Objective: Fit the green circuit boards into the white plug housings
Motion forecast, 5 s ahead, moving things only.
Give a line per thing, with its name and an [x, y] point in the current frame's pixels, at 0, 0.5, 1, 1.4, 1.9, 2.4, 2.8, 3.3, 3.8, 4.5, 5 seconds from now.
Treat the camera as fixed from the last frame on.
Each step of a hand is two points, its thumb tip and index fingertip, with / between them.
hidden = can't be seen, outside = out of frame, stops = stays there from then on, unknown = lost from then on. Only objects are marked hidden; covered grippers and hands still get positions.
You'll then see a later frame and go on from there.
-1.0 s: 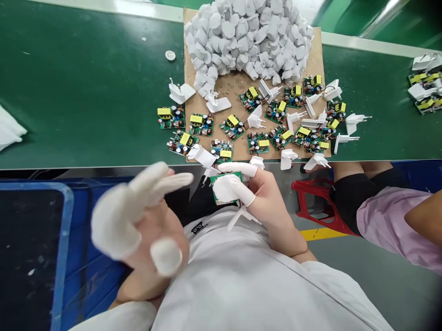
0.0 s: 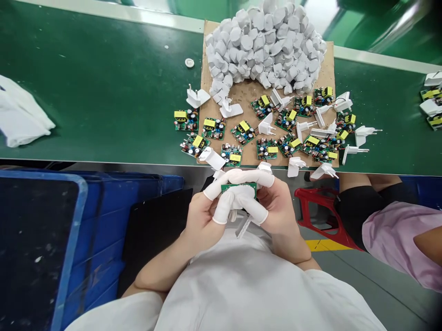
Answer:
green circuit board with white plug: [239, 192] [240, 195] [238, 190] [242, 191] [239, 193] [242, 190] [237, 203] [216, 183] [216, 197] [214, 193] [218, 183]
left hand: [238, 193]/[246, 176] [253, 202]/[247, 167] [229, 180]/[243, 170] [239, 193]/[244, 169] [239, 191]/[248, 169] [201, 180]/[229, 203] [227, 214]/[234, 185] [219, 199]/[208, 167] [201, 196]/[208, 186] [198, 189]/[202, 174] [199, 176]/[206, 164]
right hand: [229, 201]/[227, 183] [248, 179]/[230, 185] [239, 193]/[227, 173] [237, 199]/[231, 173] [235, 205]/[228, 176] [244, 203]/[234, 185] [243, 212]/[239, 212] [286, 132]/[291, 96] [316, 78]/[310, 70] [300, 82]/[293, 80] [304, 77]/[300, 77]

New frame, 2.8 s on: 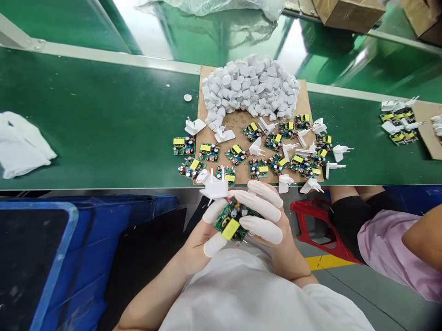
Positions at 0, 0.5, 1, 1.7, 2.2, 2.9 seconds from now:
green circuit board with white plug: [232, 222] [212, 204] [212, 217] [211, 214] [215, 204] [220, 197]
left hand: [223, 234]/[229, 205] [215, 220]/[205, 190] [198, 218]/[205, 208] [196, 211]/[199, 197] [196, 199]/[203, 187] [219, 197]/[210, 174]
right hand: [239, 231]/[234, 232] [272, 156]/[273, 127] [294, 108]/[289, 101] [282, 110]/[276, 108] [284, 108]/[281, 107] [230, 211]/[226, 196]

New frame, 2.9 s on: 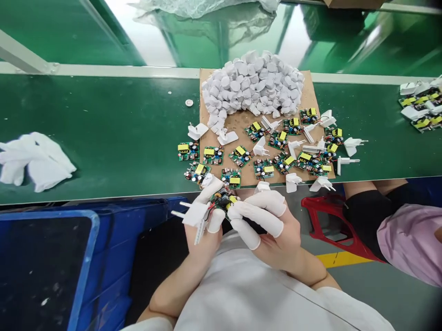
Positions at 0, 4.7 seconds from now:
green circuit board with white plug: [224, 202] [293, 59]
left hand: [223, 202]/[214, 178] [198, 231]/[226, 196]
right hand: [235, 217]/[228, 204] [286, 44]/[288, 52]

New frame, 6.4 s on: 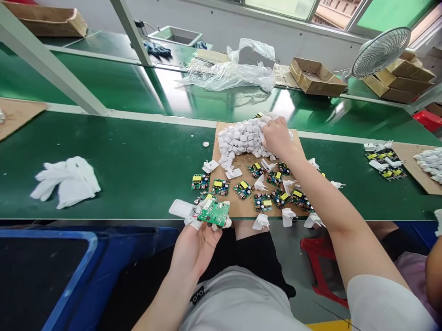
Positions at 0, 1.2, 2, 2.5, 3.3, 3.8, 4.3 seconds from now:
green circuit board with white plug: [214, 213] [242, 228] [243, 230] [245, 230] [244, 230] [247, 231] [248, 234]
left hand: [207, 209]/[204, 203] [239, 225]/[244, 215] [247, 227]/[245, 214] [255, 235]/[248, 211] [250, 235]/[251, 214] [246, 231]/[252, 209] [252, 241]/[260, 220]

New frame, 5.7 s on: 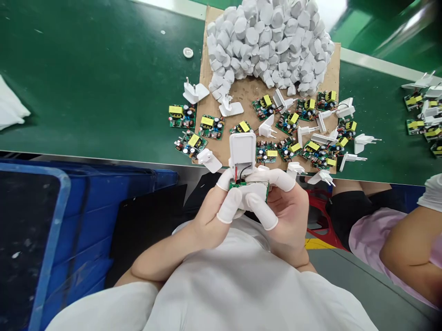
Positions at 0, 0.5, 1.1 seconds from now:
left hand: [241, 186]/[257, 166] [241, 191]/[252, 165] [250, 185]/[254, 164]
right hand: [244, 192]/[248, 181] [243, 205]/[240, 177] [249, 198]/[240, 170]

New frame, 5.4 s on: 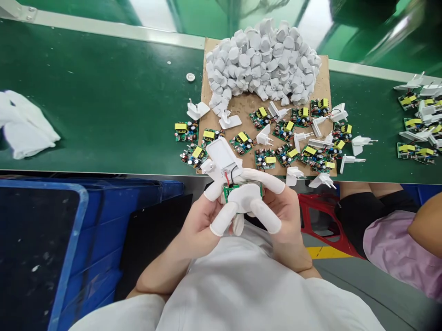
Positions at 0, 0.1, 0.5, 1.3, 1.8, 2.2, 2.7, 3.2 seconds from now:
green circuit board with white plug: [243, 195] [241, 194] [240, 192] [241, 198] [238, 203] [239, 205] [240, 199] [236, 197]
white putty pad: [244, 197] [243, 195] [241, 192] [245, 199] [242, 205] [241, 207] [241, 200] [237, 198]
left hand: [238, 202]/[244, 173] [238, 199]/[243, 170] [240, 206]/[241, 166] [229, 204]/[240, 179] [237, 201]/[244, 178] [233, 208]/[246, 185] [241, 207]/[248, 182] [237, 201]/[240, 170]
right hand: [246, 200]/[236, 174] [247, 200]/[233, 173] [238, 203]/[232, 175] [227, 202]/[244, 199] [244, 200]/[233, 196] [242, 213]/[229, 196] [239, 220]/[231, 187] [236, 214]/[227, 186]

